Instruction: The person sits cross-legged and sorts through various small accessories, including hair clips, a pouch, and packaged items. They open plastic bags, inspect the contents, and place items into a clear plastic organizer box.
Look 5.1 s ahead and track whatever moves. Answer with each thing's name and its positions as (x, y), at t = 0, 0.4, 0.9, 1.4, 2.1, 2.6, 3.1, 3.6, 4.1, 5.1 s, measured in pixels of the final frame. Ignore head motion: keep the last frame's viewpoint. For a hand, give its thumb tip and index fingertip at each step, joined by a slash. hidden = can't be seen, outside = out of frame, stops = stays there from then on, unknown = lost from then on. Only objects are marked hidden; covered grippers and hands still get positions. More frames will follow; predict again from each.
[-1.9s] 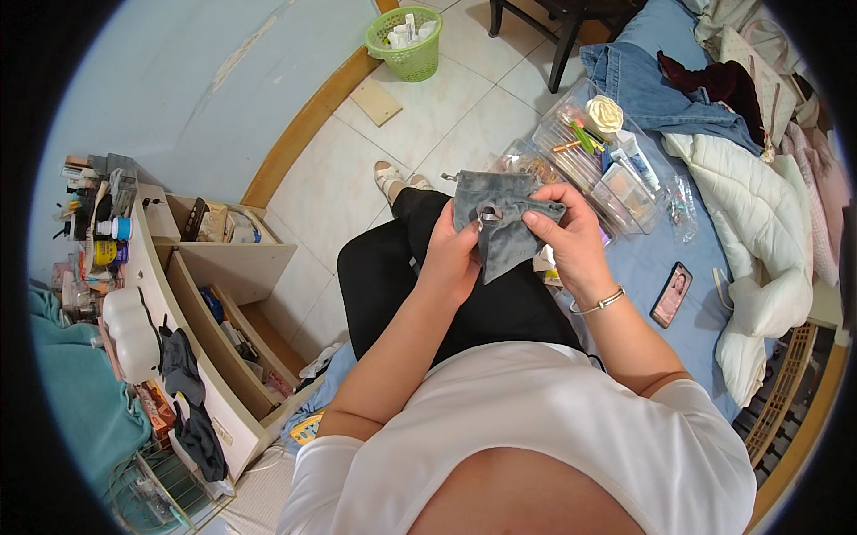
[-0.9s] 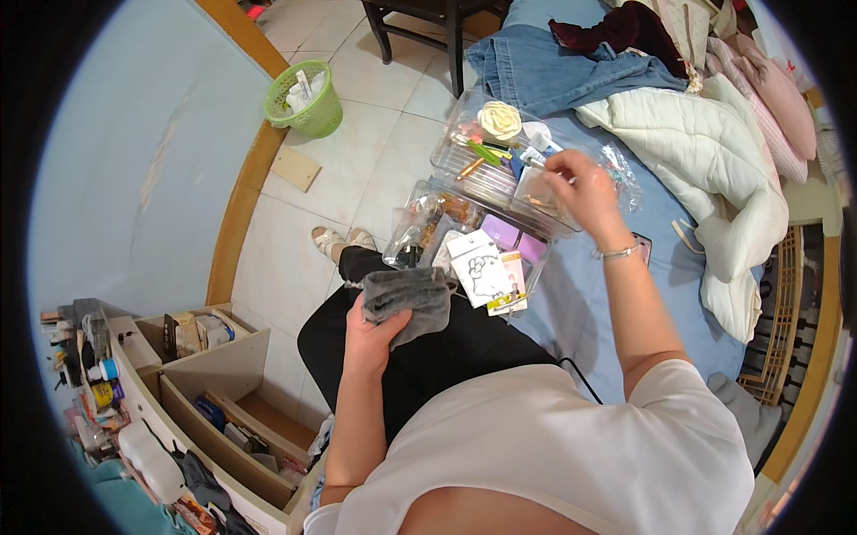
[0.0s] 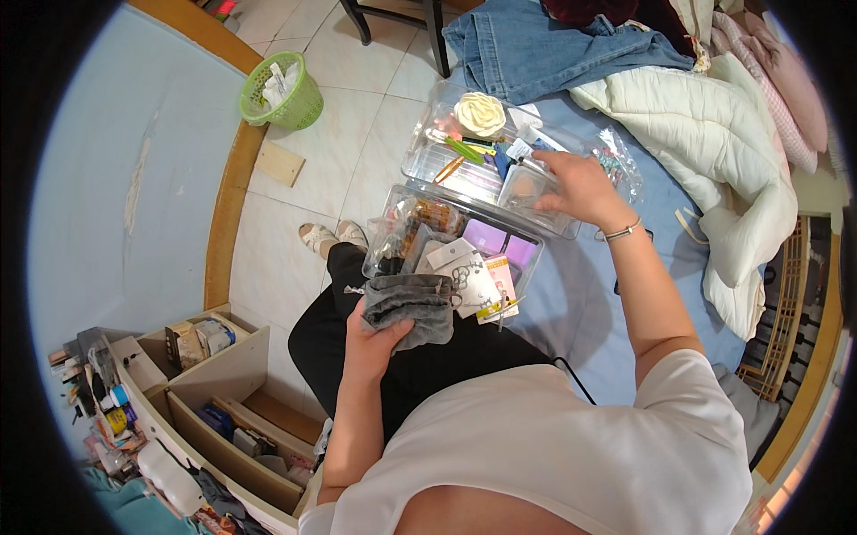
gray velvet drawstring pouch: (410, 308) (403, 306) hidden hidden hidden (399, 324) (396, 326) (395, 325) (395, 325) (388, 324)
small clear plastic box: (530, 190) (544, 179) (553, 177) (552, 177) (542, 162) (540, 166) (555, 155) (549, 162) (544, 169) (540, 208)
right hand: (541, 209)/(539, 160) (546, 175)/(557, 161) (560, 160)/(561, 154) (560, 165)/(558, 153) (563, 151)/(549, 142) (557, 160)/(552, 142) (569, 143)/(569, 133) unknown

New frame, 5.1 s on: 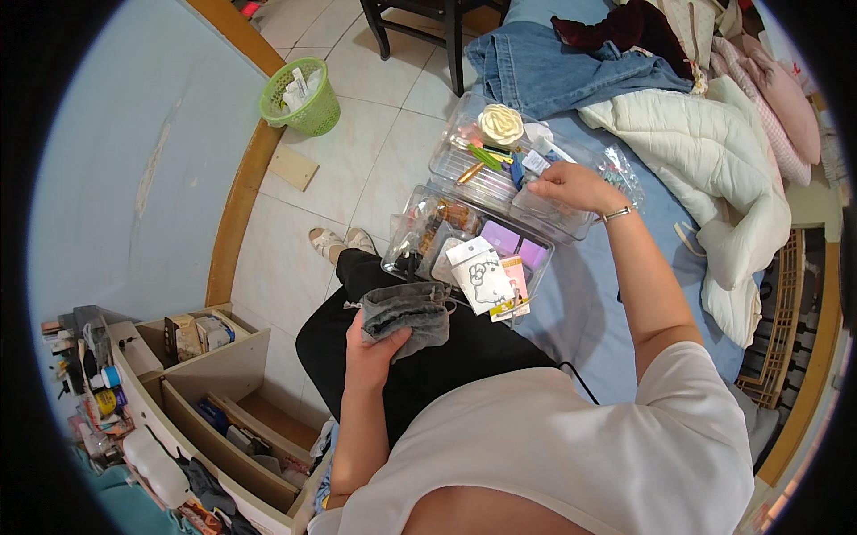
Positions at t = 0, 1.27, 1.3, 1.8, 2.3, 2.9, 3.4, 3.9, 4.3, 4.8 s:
gray velvet drawstring pouch: (406, 314) (395, 328) (395, 328) (393, 333) (392, 331) (387, 332) (393, 329) (392, 335) (393, 333) (403, 324)
cream rose hair clip: (499, 123) (547, 131) (552, 133) (575, 136) (569, 179) stops
small translucent white case: hidden (500, 140) (500, 140) (500, 140) (500, 140) (499, 137) (521, 140) (518, 137) (486, 176) (487, 184)
left hand: (409, 330)/(396, 299) (398, 343)/(384, 311) (398, 343)/(384, 312) (395, 349)/(384, 320) (394, 346)/(382, 317) (390, 346)/(376, 318) (397, 344)/(383, 314) (395, 350)/(382, 321) (396, 348)/(382, 319) (405, 340)/(394, 309)
right hand: (529, 187)/(549, 197) (562, 120)/(550, 117) (567, 121)/(552, 117) (578, 126)/(562, 123) (591, 139)/(594, 135) (510, 152)/(505, 132) (536, 135)/(525, 129) (527, 149)/(529, 130) (497, 183)/(496, 166) (553, 164)/(559, 157)

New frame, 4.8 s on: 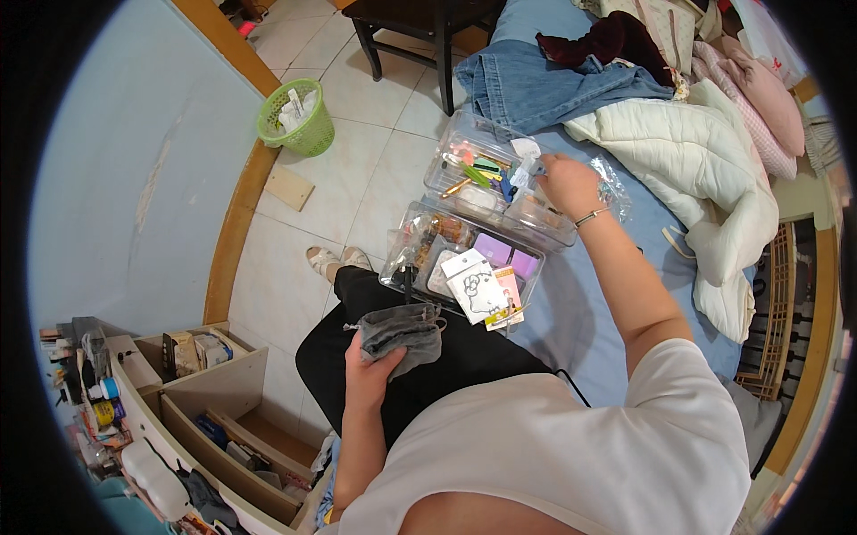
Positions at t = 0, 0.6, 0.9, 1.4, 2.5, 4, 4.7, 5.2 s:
gray velvet drawstring pouch: (402, 334) (403, 335) (393, 342) (394, 340) (440, 285) (470, 159) stops
clear bag of colorful clips: (609, 186) (609, 186) (609, 186) (609, 186) (609, 186) (593, 136) (493, 205) (450, 270)
left hand: (404, 349)/(392, 320) (405, 350)/(392, 321) (396, 355)/(381, 329) (397, 354)/(383, 327) (443, 287)/(424, 249) (390, 312)/(389, 300) (377, 334)/(376, 322) (386, 343)/(386, 329)
right hand: (541, 177)/(547, 169) (488, 170)/(492, 153) (465, 172)/(460, 147) (497, 152)/(489, 146) (468, 283)/(458, 252) (605, 154)/(610, 141) (521, 178)/(507, 156) (482, 276)/(492, 243)

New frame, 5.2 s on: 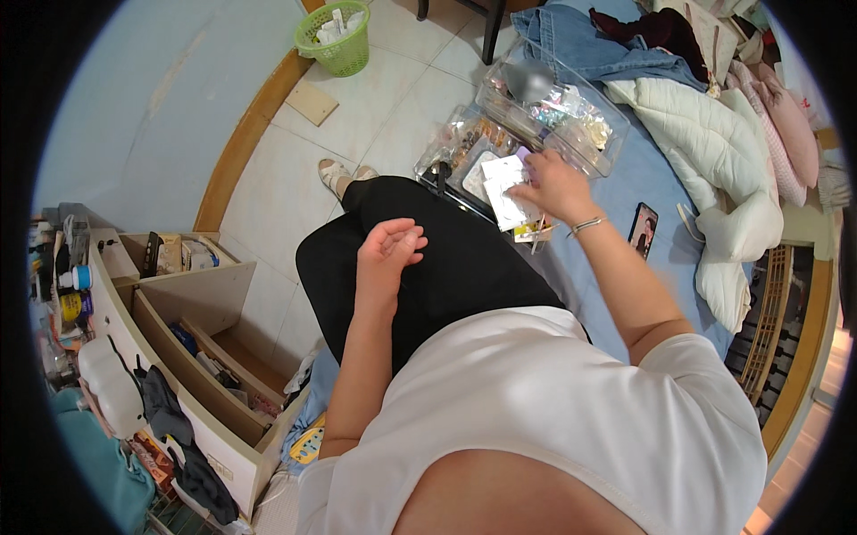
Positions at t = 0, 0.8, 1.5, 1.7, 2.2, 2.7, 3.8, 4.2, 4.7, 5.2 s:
white cartoon accessory cards: (509, 191) (583, 110) stops
pink and yellow carton: (533, 229) (533, 229) (538, 187) (547, 176) (583, 69) (519, 82) stops
phone case in clear zip bag: (474, 175) (474, 175) (474, 175) (474, 175) (474, 175) (474, 175) (478, 225) (469, 223) (478, 253) (438, 213)
left hand: (411, 233)/(411, 221) (413, 245)/(413, 236) (433, 250)/(433, 240) (447, 253)/(448, 242) (447, 253)/(448, 244) (447, 253)/(447, 244) (423, 208)/(455, 202) (443, 230)/(440, 202) (452, 235)/(452, 214) (384, 215)/(386, 193)
right hand: (516, 190)/(529, 163) (603, 87)/(612, 70) (534, 184)/(538, 162) (555, 153)/(530, 156) (588, 55)/(567, 50) (559, 100)/(553, 90) (514, 230)/(506, 228) (515, 257)/(498, 232) (473, 182)/(475, 177) (492, 188)/(483, 177)

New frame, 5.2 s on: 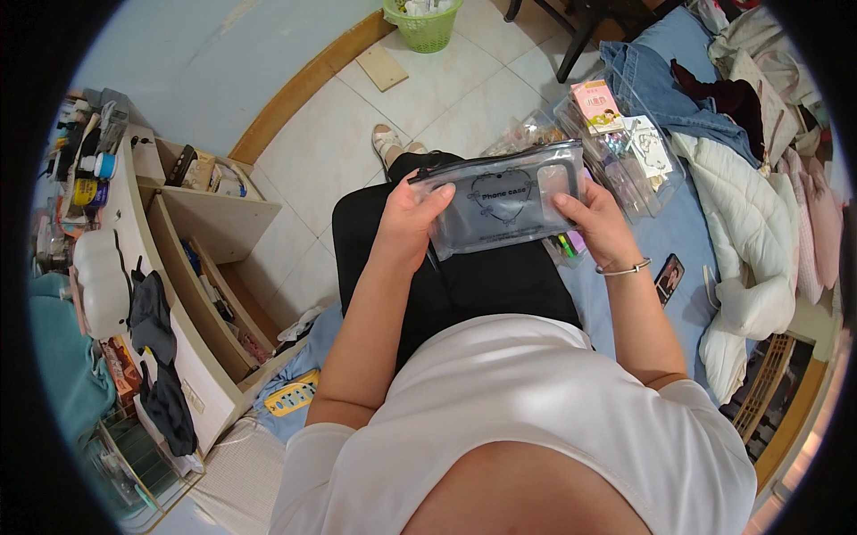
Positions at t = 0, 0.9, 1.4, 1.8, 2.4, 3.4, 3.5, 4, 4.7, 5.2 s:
phone case in clear zip bag: (502, 201) (439, 198) (468, 169) (469, 157) (458, 160) (550, 228) (599, 242) (609, 258) (641, 253) (641, 253)
pink smartphone: hidden (73, 323) (73, 323) (78, 300) (54, 208) (559, 256) (602, 268) (599, 280) (635, 260) (635, 260)
purple packet with black trim: (576, 241) (576, 241) (576, 241) (576, 241) (576, 241) (576, 241) (576, 241) (581, 209) (589, 219) (579, 217)
left hand: (449, 187)/(454, 168) (370, 190)/(370, 196) (173, 271)/(167, 270) (91, 302)/(81, 305) (63, 270)/(65, 258) (505, 253)/(523, 253) (537, 258)/(562, 251) (550, 204)/(545, 183) (564, 271)/(574, 255) (549, 220)/(543, 203)
right hand: (557, 193)/(548, 181) (500, 161)/(499, 158) (521, 140)/(516, 143) (525, 138)/(520, 139) (521, 150)/(520, 147) (589, 261)/(579, 246) (627, 287)/(626, 271) (632, 271)/(643, 263) (604, 237)/(595, 227) (588, 229)/(581, 215)

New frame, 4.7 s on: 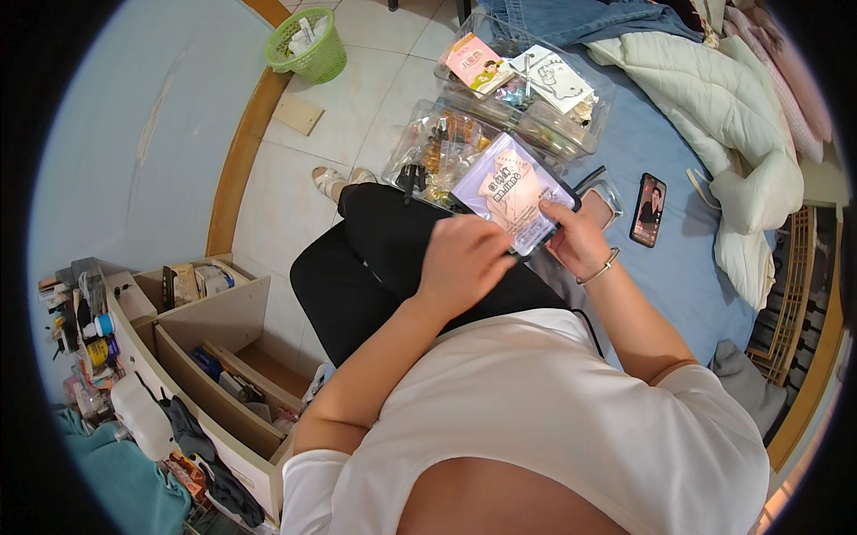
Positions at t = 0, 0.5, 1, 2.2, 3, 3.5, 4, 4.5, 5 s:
purple packet with black trim: (514, 193) (479, 209) (468, 211) (577, 219) (542, 218) stops
green and yellow box: (515, 213) (515, 213) (515, 213) (515, 213) (497, 178) (419, 217) (376, 228) (385, 215) (403, 241)
clear bag with bangle: hidden hidden hidden (480, 189) (480, 189) (480, 189) (461, 178) (492, 158) (453, 182)
left hand: (506, 259)/(507, 240) (463, 217)/(457, 198) (457, 218)/(451, 203) (440, 224)/(441, 214) (450, 227)/(448, 215) (440, 214)/(441, 202) (387, 222)/(394, 208) (406, 212)/(411, 199) (431, 213)/(441, 196)
right hand: (543, 201)/(532, 193) (515, 204)/(507, 190) (511, 204)/(502, 188) (591, 181)/(595, 164) (539, 178)/(542, 172) (476, 218)/(477, 217) (469, 162)/(452, 149) (520, 145)/(527, 149) (502, 148)/(500, 152)

